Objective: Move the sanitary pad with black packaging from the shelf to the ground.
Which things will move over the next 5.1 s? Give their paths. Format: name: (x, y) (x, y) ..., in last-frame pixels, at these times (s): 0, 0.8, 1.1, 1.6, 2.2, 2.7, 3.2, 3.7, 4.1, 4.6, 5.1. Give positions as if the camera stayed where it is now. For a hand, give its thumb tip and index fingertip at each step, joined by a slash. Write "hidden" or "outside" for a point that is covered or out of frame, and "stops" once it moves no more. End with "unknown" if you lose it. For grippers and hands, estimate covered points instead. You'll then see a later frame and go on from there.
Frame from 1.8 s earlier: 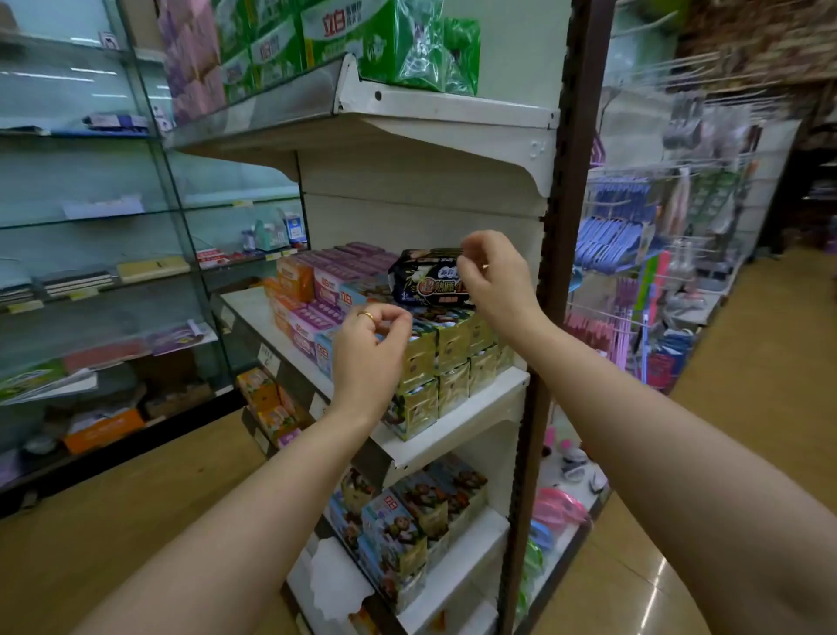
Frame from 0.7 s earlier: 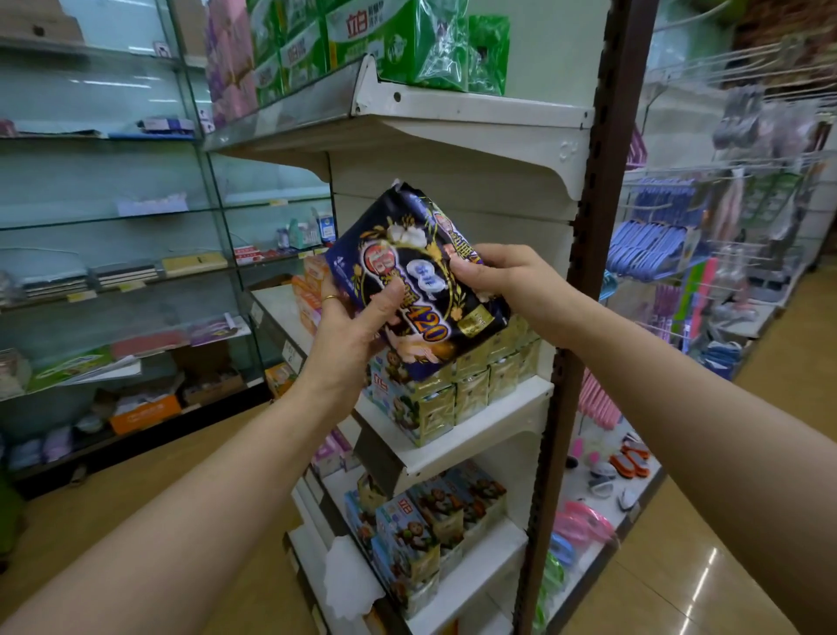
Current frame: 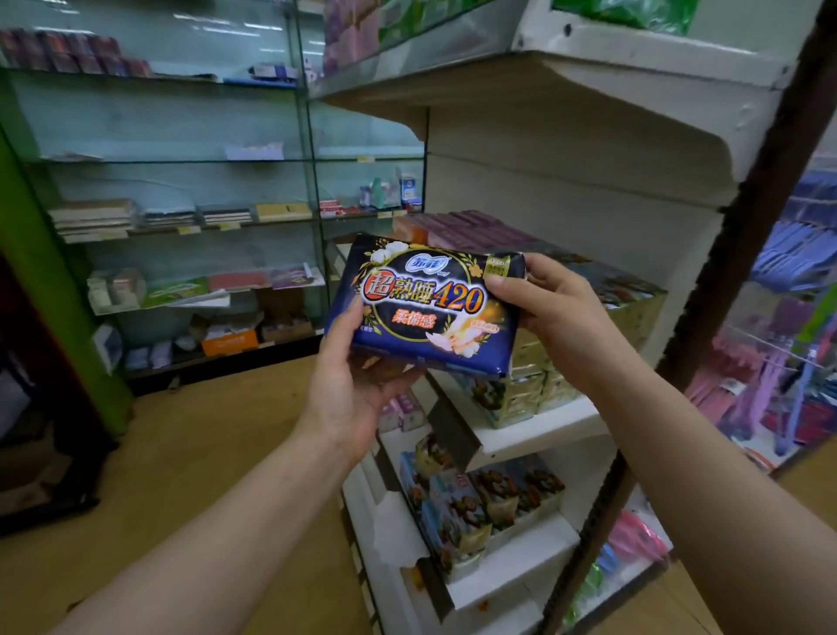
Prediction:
black sanitary pad pack: (426, 304) (104, 346) (115, 324) (184, 277) (172, 234) (199, 232) (261, 220) (300, 209) (327, 205) (384, 206) (426, 214)
left hand: (374, 305)/(388, 304) (38, 369)/(70, 357) (71, 336)/(88, 330) (154, 286)/(166, 288) (158, 239)/(171, 245) (198, 235)/(210, 242) (260, 224)/(266, 228) (299, 208)/(308, 214) (327, 205)/(332, 210) (383, 204)/(390, 212) (427, 209)/(434, 218)
right hand: (481, 287)/(483, 273) (169, 320)/(178, 301) (158, 302)/(172, 288) (208, 262)/(224, 256) (192, 229)/(210, 229) (216, 226)/(229, 227) (273, 219)/(282, 220) (306, 207)/(318, 210) (329, 201)/(338, 204) (383, 202)/(390, 204) (423, 207)/(427, 207)

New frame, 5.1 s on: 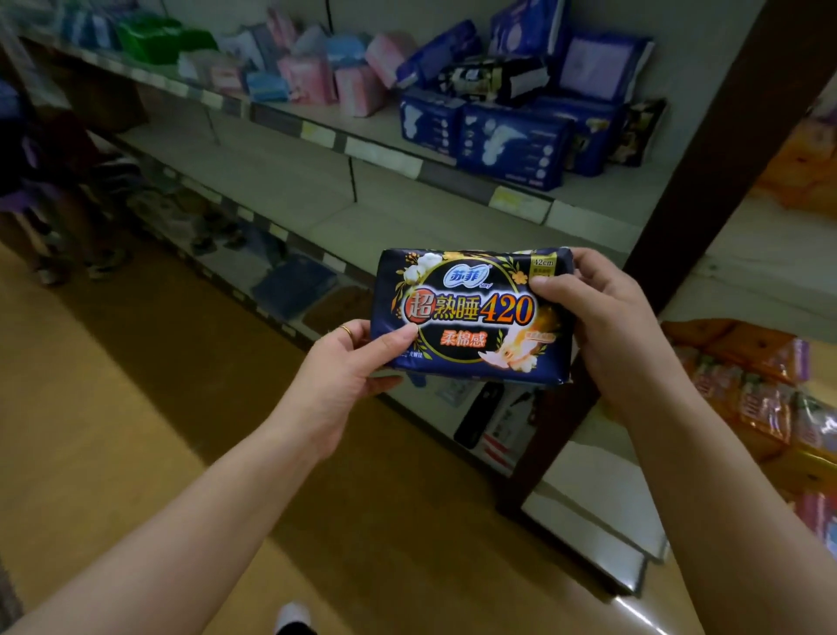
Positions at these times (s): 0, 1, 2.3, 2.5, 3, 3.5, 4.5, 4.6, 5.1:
black sanitary pad pack: (472, 314) (456, 208) (516, 120) (515, 127) (526, 131) (534, 170) (460, 281) (468, 300) (478, 400)
left hand: (408, 332)/(407, 326) (421, 215)/(428, 213) (492, 129)/(497, 111) (492, 134)/(497, 119) (501, 140)/(506, 120) (505, 185)/(507, 165) (437, 287)/(446, 262) (446, 311)/(451, 286) (462, 405)/(465, 386)
right hand: (522, 282)/(527, 263) (525, 173)/(536, 171) (551, 116)/(601, 91) (547, 119)/(607, 101) (556, 127)/(609, 114) (566, 163)/(619, 148) (484, 296)/(521, 272) (487, 320)/(523, 293) (488, 415)/(513, 394)

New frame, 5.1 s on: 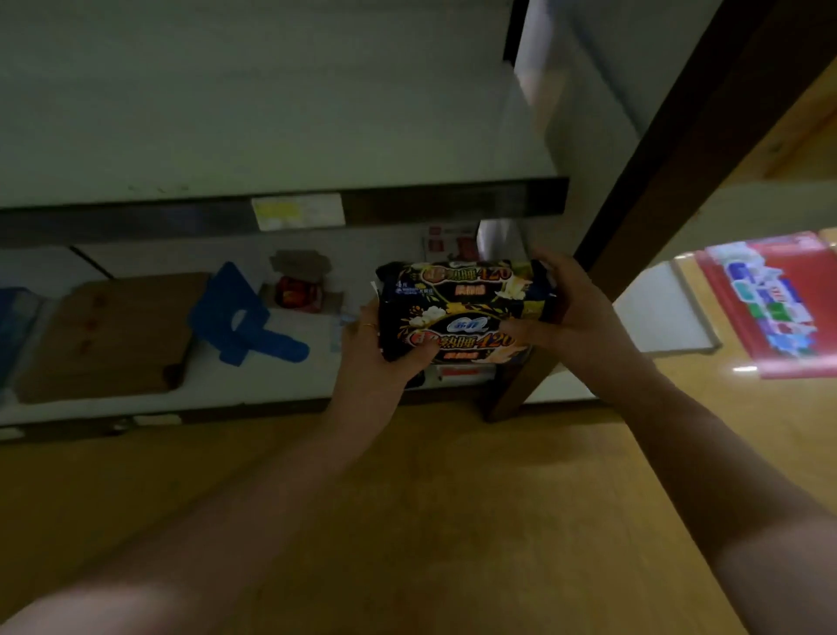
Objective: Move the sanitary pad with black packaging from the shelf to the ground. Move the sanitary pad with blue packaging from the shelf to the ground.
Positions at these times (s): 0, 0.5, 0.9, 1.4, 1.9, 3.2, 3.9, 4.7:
black sanitary pad pack: (464, 312) (449, 399) (450, 422) (451, 423) stops
left hand: (434, 344)/(410, 304) (439, 411)/(416, 391) (434, 436)/(425, 423) (441, 434)/(431, 418) (439, 434)/(429, 418) (428, 412)/(438, 407) (395, 348)/(418, 345) unknown
right hand: (500, 327)/(519, 255) (468, 412)/(470, 375) (468, 432)/(466, 403) (470, 431)/(470, 401) (471, 428)/(469, 397) (460, 388)/(453, 390) (497, 296)/(489, 299) unknown

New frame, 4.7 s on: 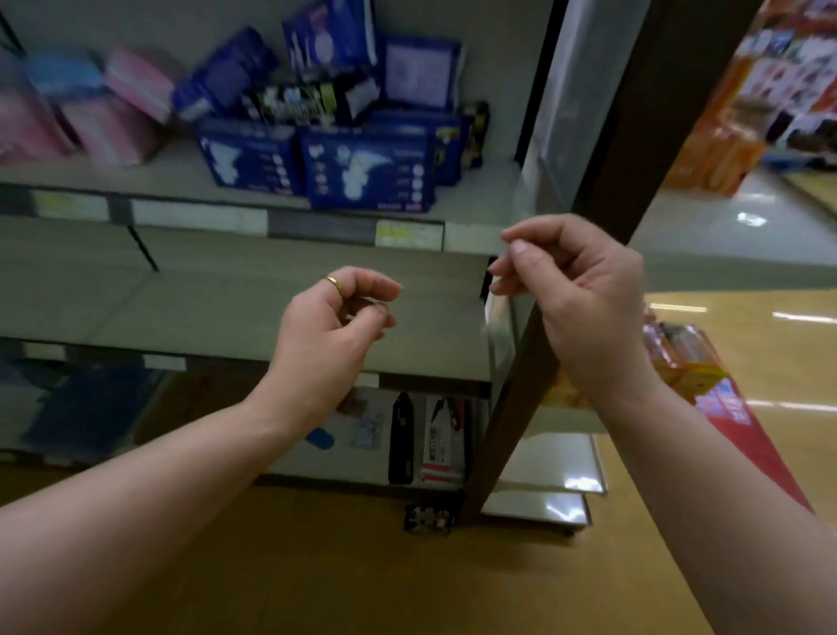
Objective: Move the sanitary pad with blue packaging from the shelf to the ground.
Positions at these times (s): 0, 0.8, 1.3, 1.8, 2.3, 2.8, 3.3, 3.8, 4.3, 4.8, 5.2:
black sanitary pad pack: (311, 101) (311, 101) (311, 101) (305, 91) (311, 56) outside (482, 128) (492, 304) (420, 397) (422, 458) (424, 510)
left hand: (385, 304)/(407, 290) (362, 66)/(390, 23) (303, 78)/(315, 64) (282, 102)/(282, 84) (292, 68)/(247, 7) (342, 46)/outside (442, 173)/(381, 147) (438, 339)/(417, 310) (395, 422)/(379, 395) (406, 478)/(386, 447) (415, 529)/(403, 503)
right hand: (515, 245)/(499, 237) outside (406, 55)/(398, 65) (316, 109)/(332, 70) (354, 37)/(359, 39) outside (537, 89)/(556, 60) (533, 284)/(541, 235) (446, 398)/(461, 352) (441, 476)/(450, 441) (438, 524)/(445, 492)

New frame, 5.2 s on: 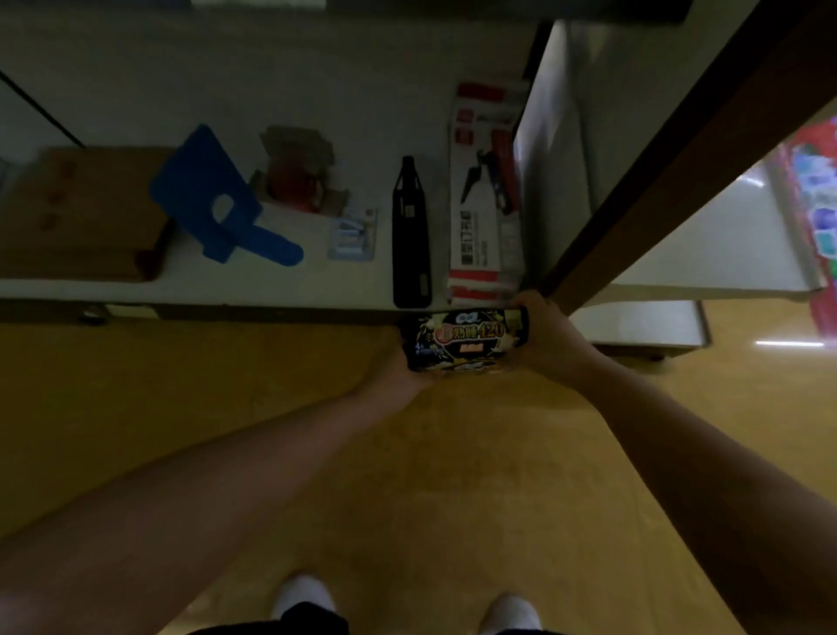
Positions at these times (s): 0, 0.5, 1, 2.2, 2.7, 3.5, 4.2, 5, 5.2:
black sanitary pad pack: (464, 340) (457, 378) (456, 386) stops
left hand: (450, 374)/(422, 331) (435, 399)/(440, 382) (434, 411)/(436, 384) (443, 350)/(446, 324) (425, 294)/(451, 265) unknown
right hand: (492, 363)/(503, 307) (475, 388)/(487, 351) (473, 396)/(488, 359) (464, 304)/(458, 301) (507, 176)/(500, 168) unknown

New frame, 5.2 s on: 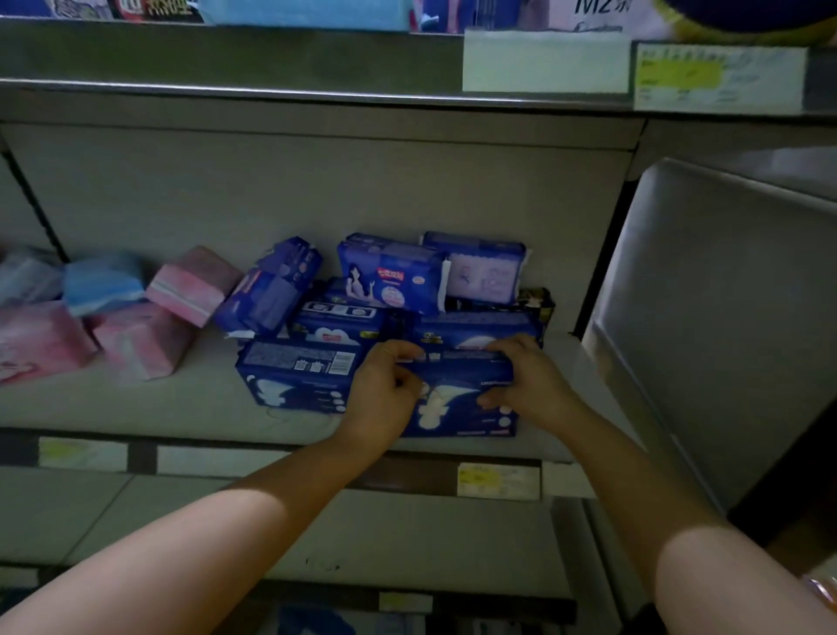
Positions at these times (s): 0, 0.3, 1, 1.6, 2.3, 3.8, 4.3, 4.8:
blue sanitary pad pack: (454, 393) (488, 355) (661, 484) outside outside outside stops
left hand: (408, 375)/(419, 353) (401, 358)/(395, 329) (434, 444)/(487, 449) outside/(458, 534) outside/(254, 624) unknown
right hand: (480, 401)/(483, 344) (526, 357)/(538, 309) (712, 512)/(766, 435) outside/(834, 504) outside/(527, 542) outside outside outside

